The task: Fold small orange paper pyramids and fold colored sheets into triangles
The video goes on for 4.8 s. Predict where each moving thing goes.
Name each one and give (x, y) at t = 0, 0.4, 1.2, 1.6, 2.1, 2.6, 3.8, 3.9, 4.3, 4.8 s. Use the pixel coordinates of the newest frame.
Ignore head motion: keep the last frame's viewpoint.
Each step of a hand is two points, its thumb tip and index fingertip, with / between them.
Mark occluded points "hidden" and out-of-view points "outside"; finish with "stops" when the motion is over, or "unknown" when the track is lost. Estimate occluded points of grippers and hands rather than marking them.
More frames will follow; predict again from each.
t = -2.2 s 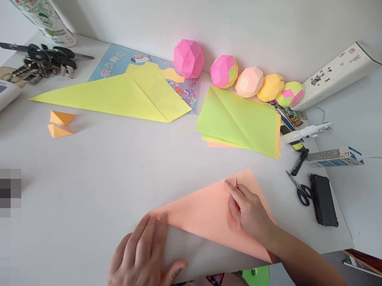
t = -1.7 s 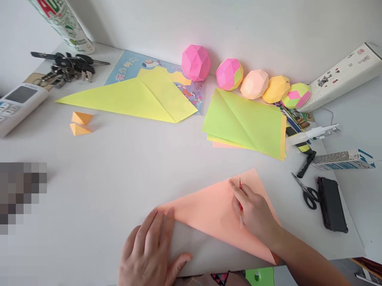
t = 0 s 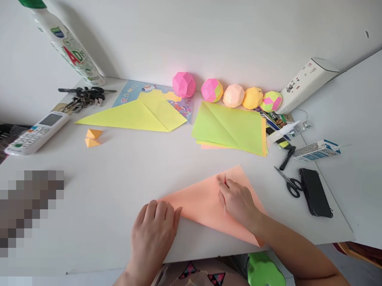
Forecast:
left hand: (178, 206)/(169, 214) (170, 193)/(167, 207) (186, 213)/(191, 195) (222, 270)/(225, 226) outside/(246, 248) (248, 276)/(255, 257) (194, 205)/(190, 185) (201, 213)/(197, 190) (239, 263)/(228, 217) outside/(256, 256)

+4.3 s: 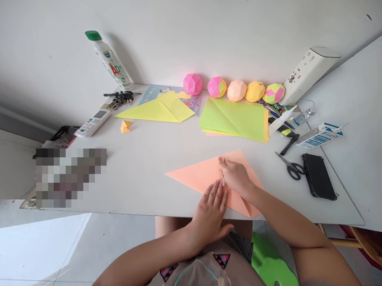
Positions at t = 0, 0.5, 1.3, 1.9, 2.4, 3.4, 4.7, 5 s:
peach paper sheet: (215, 176) (216, 180) (219, 181) (224, 184) (226, 182) (225, 181) (225, 178) (214, 165)
thin red pen: (223, 172) (224, 171) (224, 171) (228, 169) (239, 153) (237, 155) (242, 142) (244, 145)
left hand: (237, 228)/(228, 191) (246, 252)/(252, 223) (206, 175)/(209, 163) (222, 190)/(222, 163) (224, 190)/(222, 163) (224, 187)/(222, 162) (221, 185)/(220, 161) (208, 168)/(214, 148)
right hand: (227, 170)/(219, 159) (225, 169)/(218, 159) (228, 171)/(219, 159) (224, 164)/(221, 167) (223, 150)/(226, 156) (224, 153)/(231, 157) (232, 137)/(236, 143) (234, 137)/(232, 141)

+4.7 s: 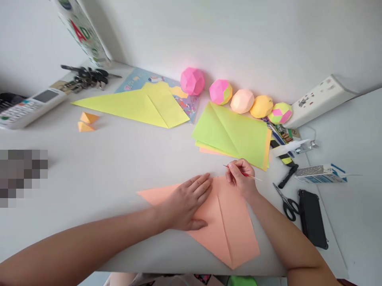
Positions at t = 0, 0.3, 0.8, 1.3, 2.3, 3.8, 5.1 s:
peach paper sheet: (214, 213) (203, 195) (198, 194) (197, 191) (191, 176) (191, 177) (200, 192)
thin red pen: (242, 172) (245, 178) (228, 195) (223, 197) (224, 242) (222, 244) (239, 196)
left hand: (208, 223)/(211, 187) (194, 197)/(206, 171) (191, 196)/(194, 168) (204, 231)/(208, 191) (201, 225)/(201, 179) (200, 224)/(201, 179) (176, 208)/(188, 206)
right hand: (231, 164)/(234, 170) (234, 167)/(230, 169) (215, 193)/(214, 184) (210, 193)/(211, 181) (207, 238)/(213, 238) (207, 239)/(211, 241) (242, 185)/(233, 184)

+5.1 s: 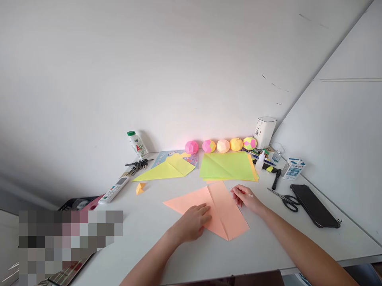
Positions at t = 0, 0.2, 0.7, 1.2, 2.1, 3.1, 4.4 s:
peach paper sheet: (213, 208) (212, 207) (169, 180) (175, 150) (170, 166) stops
green paper sheet: (226, 166) (226, 166) (226, 166) (226, 166) (228, 164) (238, 191) (229, 225)
thin red pen: (238, 199) (243, 194) (243, 192) (244, 194) (232, 185) (246, 227) (243, 224)
left hand: (200, 227)/(208, 223) (200, 226)/(203, 228) (154, 173)/(159, 168) (172, 162)/(173, 161) (204, 200)/(205, 193) (180, 177)/(186, 178) (190, 228)/(195, 224)
right hand: (233, 188)/(232, 194) (233, 188)/(233, 194) (233, 186)/(232, 193) (233, 188)/(231, 195) (223, 183)/(223, 181) (238, 219)/(228, 218) (233, 229)/(232, 220)

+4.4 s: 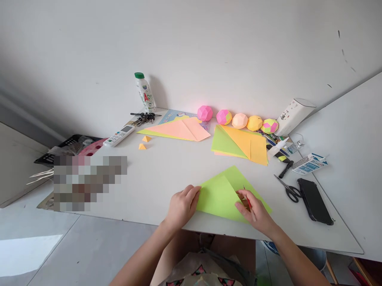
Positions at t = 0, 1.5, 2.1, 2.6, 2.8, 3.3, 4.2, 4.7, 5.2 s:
green paper sheet: (226, 196) (215, 191) (214, 191) (213, 192) (213, 192) (216, 194) (217, 198) (220, 200) (221, 199)
thin red pen: (247, 202) (226, 194) (227, 193) (227, 192) (227, 192) (228, 191) (226, 194) (225, 194) (230, 188)
left hand: (196, 192)/(200, 189) (196, 205)/(202, 200) (199, 230)/(197, 207) (199, 232)/(197, 208) (199, 232)/(197, 207) (199, 233)/(196, 206) (193, 214)/(192, 205) (192, 198)/(193, 199) (202, 207)/(195, 196)
right hand: (236, 203)/(236, 195) (225, 187)/(216, 185) (226, 187)/(215, 183) (228, 187)/(215, 180) (228, 187)/(215, 180) (227, 186)/(217, 181) (227, 192)/(215, 184) (227, 194)/(216, 186) (225, 184)/(218, 181)

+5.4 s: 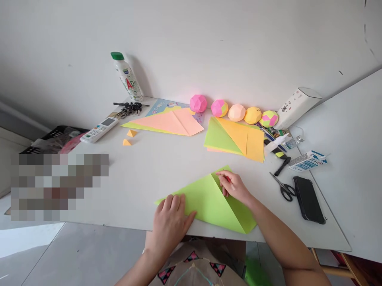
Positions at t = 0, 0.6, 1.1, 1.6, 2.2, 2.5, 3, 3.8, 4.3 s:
green paper sheet: (210, 202) (209, 202) (210, 204) (211, 204) (213, 201) (217, 202) (214, 200) (207, 197) (206, 190)
thin red pen: (226, 186) (221, 193) (221, 193) (222, 192) (218, 197) (201, 220) (210, 225) (253, 200) (246, 153)
left hand: (191, 208)/(184, 197) (192, 208)/(185, 198) (194, 209)/(186, 195) (195, 209)/(187, 193) (197, 208)/(186, 193) (197, 210)/(186, 191) (195, 211)/(183, 190) (184, 203)/(174, 182) (175, 188)/(167, 173)
right hand: (220, 177)/(215, 176) (212, 187)/(209, 188) (214, 187)/(209, 190) (214, 185)/(208, 188) (209, 196)/(209, 193) (200, 206)/(196, 199) (210, 213)/(205, 202) (252, 193)/(245, 190) (239, 152)/(241, 147)

